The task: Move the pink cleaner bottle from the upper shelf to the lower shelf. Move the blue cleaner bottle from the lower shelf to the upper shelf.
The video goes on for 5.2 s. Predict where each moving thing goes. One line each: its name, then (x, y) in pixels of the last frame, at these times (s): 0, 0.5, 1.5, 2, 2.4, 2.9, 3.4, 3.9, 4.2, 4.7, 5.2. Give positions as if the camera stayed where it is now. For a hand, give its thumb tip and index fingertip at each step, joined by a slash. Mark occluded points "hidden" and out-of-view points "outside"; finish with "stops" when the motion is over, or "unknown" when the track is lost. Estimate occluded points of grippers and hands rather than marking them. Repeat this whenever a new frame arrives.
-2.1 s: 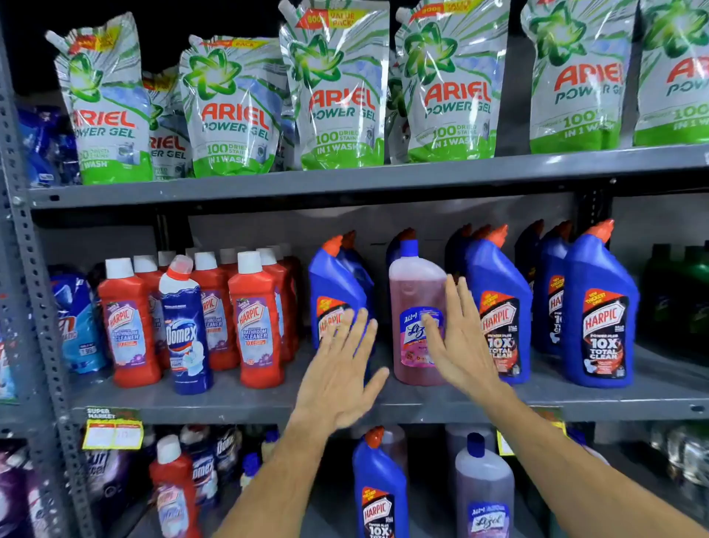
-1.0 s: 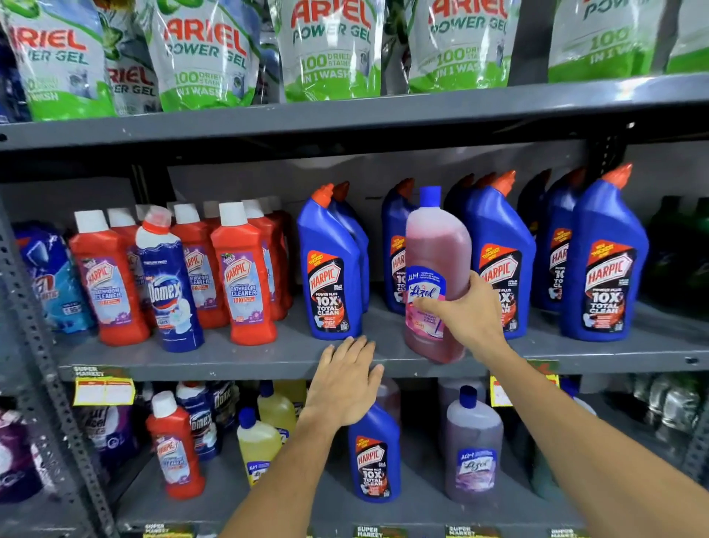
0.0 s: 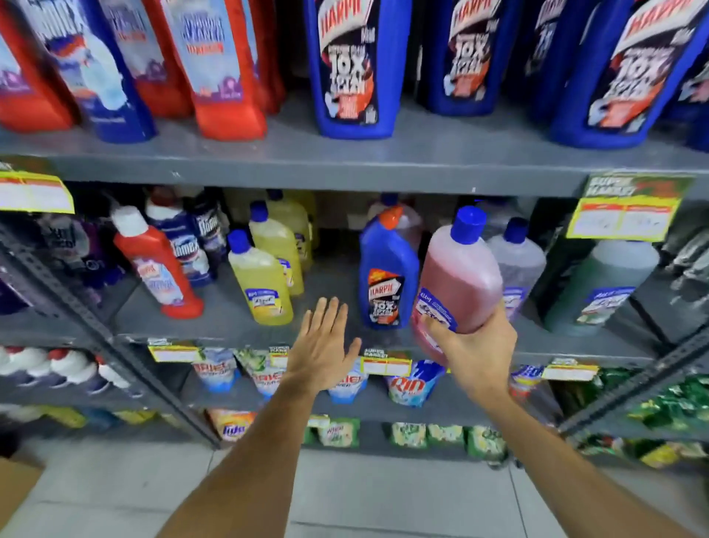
pink Lizol cleaner bottle: (455, 286) (441, 277) (440, 259) (454, 272) stops
blue Harpic toilet cleaner bottle: (388, 272) (388, 272) (388, 272) (388, 272) (392, 280) (432, 287) (504, 23) outside (500, 9) (485, 19) (480, 23)
left hand: (357, 337)/(341, 301) (351, 337)/(340, 314) (352, 337)/(341, 314) (351, 338)/(340, 313) (350, 339)/(340, 314) (355, 326)/(332, 286) (341, 164)/(298, 89) (390, 167)/(365, 132) (388, 166)/(366, 145) stops
right hand: (426, 320)/(464, 295) (417, 302)/(453, 294) (425, 309)/(448, 301) (377, 276)/(415, 243) (379, 296)/(407, 259) (416, 299)/(446, 261) outside outside (482, 29)/outside (466, 131)/(520, 65) (468, 127)/(517, 65)

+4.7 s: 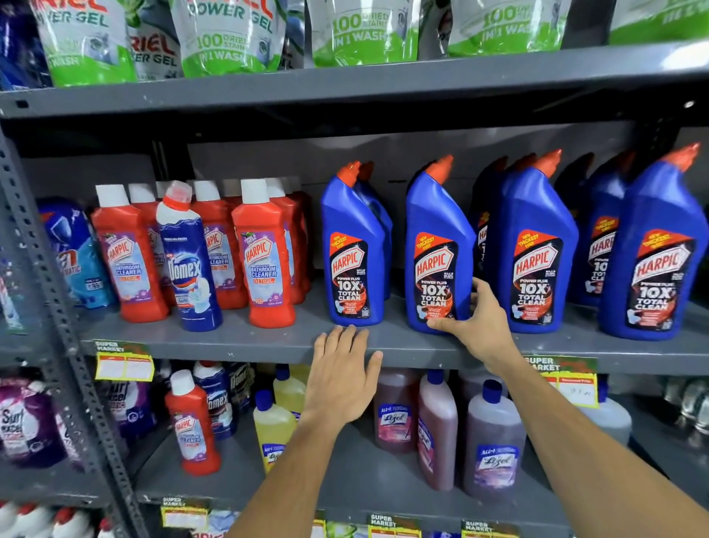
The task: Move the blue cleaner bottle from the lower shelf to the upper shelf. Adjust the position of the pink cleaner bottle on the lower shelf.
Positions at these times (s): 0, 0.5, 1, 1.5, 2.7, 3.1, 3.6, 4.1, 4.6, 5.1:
pink Lizol cleaner bottle: (438, 430) (438, 430) (438, 430) (438, 430) (436, 417) (429, 426) (407, 426) (402, 422) stops
blue Harpic toilet cleaner bottle: (439, 250) (437, 249) (436, 248) (437, 248) (360, 314) stops
left hand: (377, 352)/(363, 331) (377, 351)/(362, 329) (377, 351)/(363, 329) (376, 351)/(363, 327) (360, 510)/(346, 475) (356, 511)/(340, 476) (352, 509)/(336, 471) stops
right hand: (430, 325)/(460, 283) (431, 321)/(458, 282) (429, 319)/(456, 283) (429, 320)/(463, 281) (422, 459)/(455, 445) (423, 481)/(445, 459) (406, 490)/(421, 457) (398, 488)/(416, 461) stops

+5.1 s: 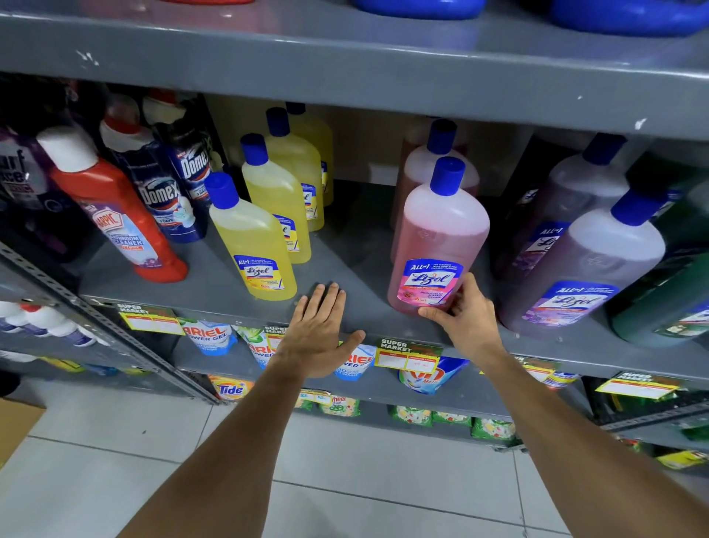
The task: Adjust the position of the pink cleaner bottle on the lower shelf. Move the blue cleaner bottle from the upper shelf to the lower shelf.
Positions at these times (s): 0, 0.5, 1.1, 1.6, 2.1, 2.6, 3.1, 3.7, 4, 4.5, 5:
dark blue Domex cleaner bottle: outside outside outside outside outside outside outside hidden outside (142, 230) (191, 205)
left hand: (359, 330)/(341, 286) (360, 331)/(340, 287) (359, 331)/(340, 288) (361, 332)/(338, 288) (204, 270)/(120, 185) outside outside outside outside (117, 300)/(97, 263) (136, 299)/(121, 270)
right hand: (420, 312)/(443, 283) (425, 312)/(443, 283) (424, 313)/(443, 282) (430, 326)/(442, 302) (302, 208)/(314, 172) outside outside outside outside (137, 277)/(177, 238) (187, 244)/(222, 215)

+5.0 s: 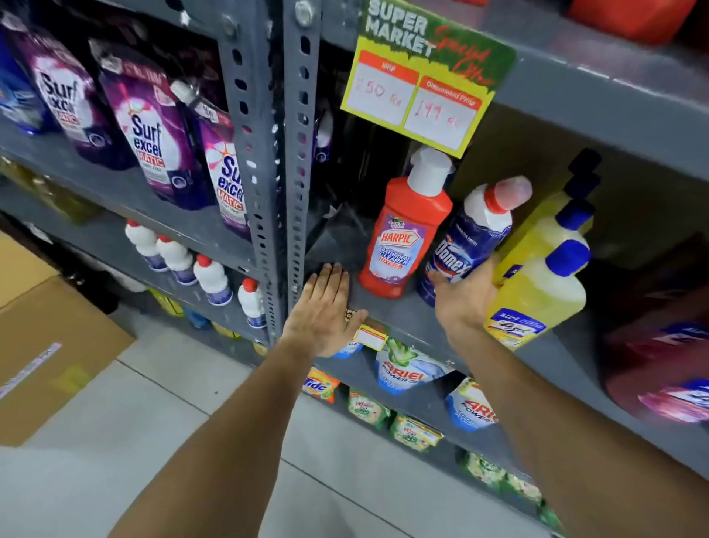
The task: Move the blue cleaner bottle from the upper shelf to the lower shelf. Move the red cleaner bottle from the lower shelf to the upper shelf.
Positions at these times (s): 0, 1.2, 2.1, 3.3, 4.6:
red Harpic bathroom cleaner bottle: (403, 227) (404, 229) (494, 260) outside outside
left hand: (363, 308)/(341, 270) (358, 309)/(343, 271) (362, 262)/(328, 192) (510, 61)/(480, 8) (518, 55)/(479, 11)
right hand: (432, 272)/(473, 254) (385, 257)/(412, 229) (477, 325)/(513, 263) (683, 2)/outside (644, 15)/outside

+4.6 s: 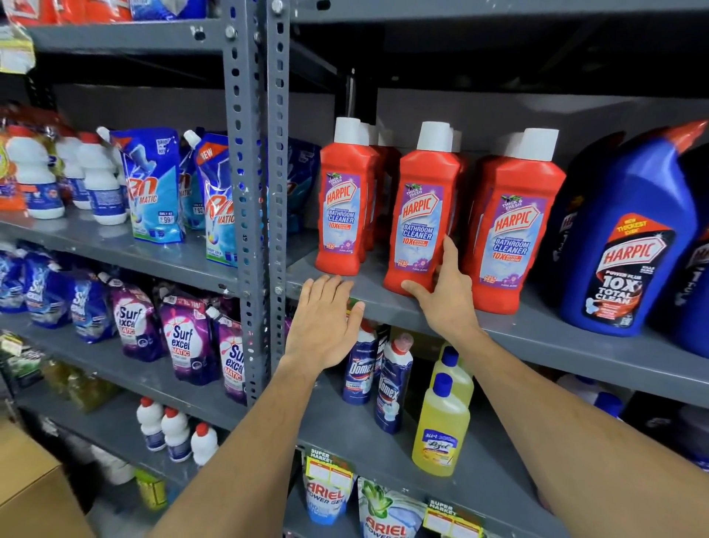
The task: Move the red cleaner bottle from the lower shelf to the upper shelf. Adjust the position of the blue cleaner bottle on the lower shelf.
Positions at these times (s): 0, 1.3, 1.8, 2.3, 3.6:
dark blue Domex cleaner bottle: (393, 384) (393, 384) (393, 379) (385, 381) (358, 379)
red Harpic bathroom cleaner bottle: (422, 213) (429, 254) (429, 254) (429, 254) hidden
left hand: (357, 303)/(348, 283) (325, 415)/(312, 374) (315, 455)/(308, 424) stops
right hand: (403, 283)/(443, 238) (379, 379)/(400, 350) (375, 410)/(406, 380) (372, 413)/(389, 391) (345, 419)/(363, 393)

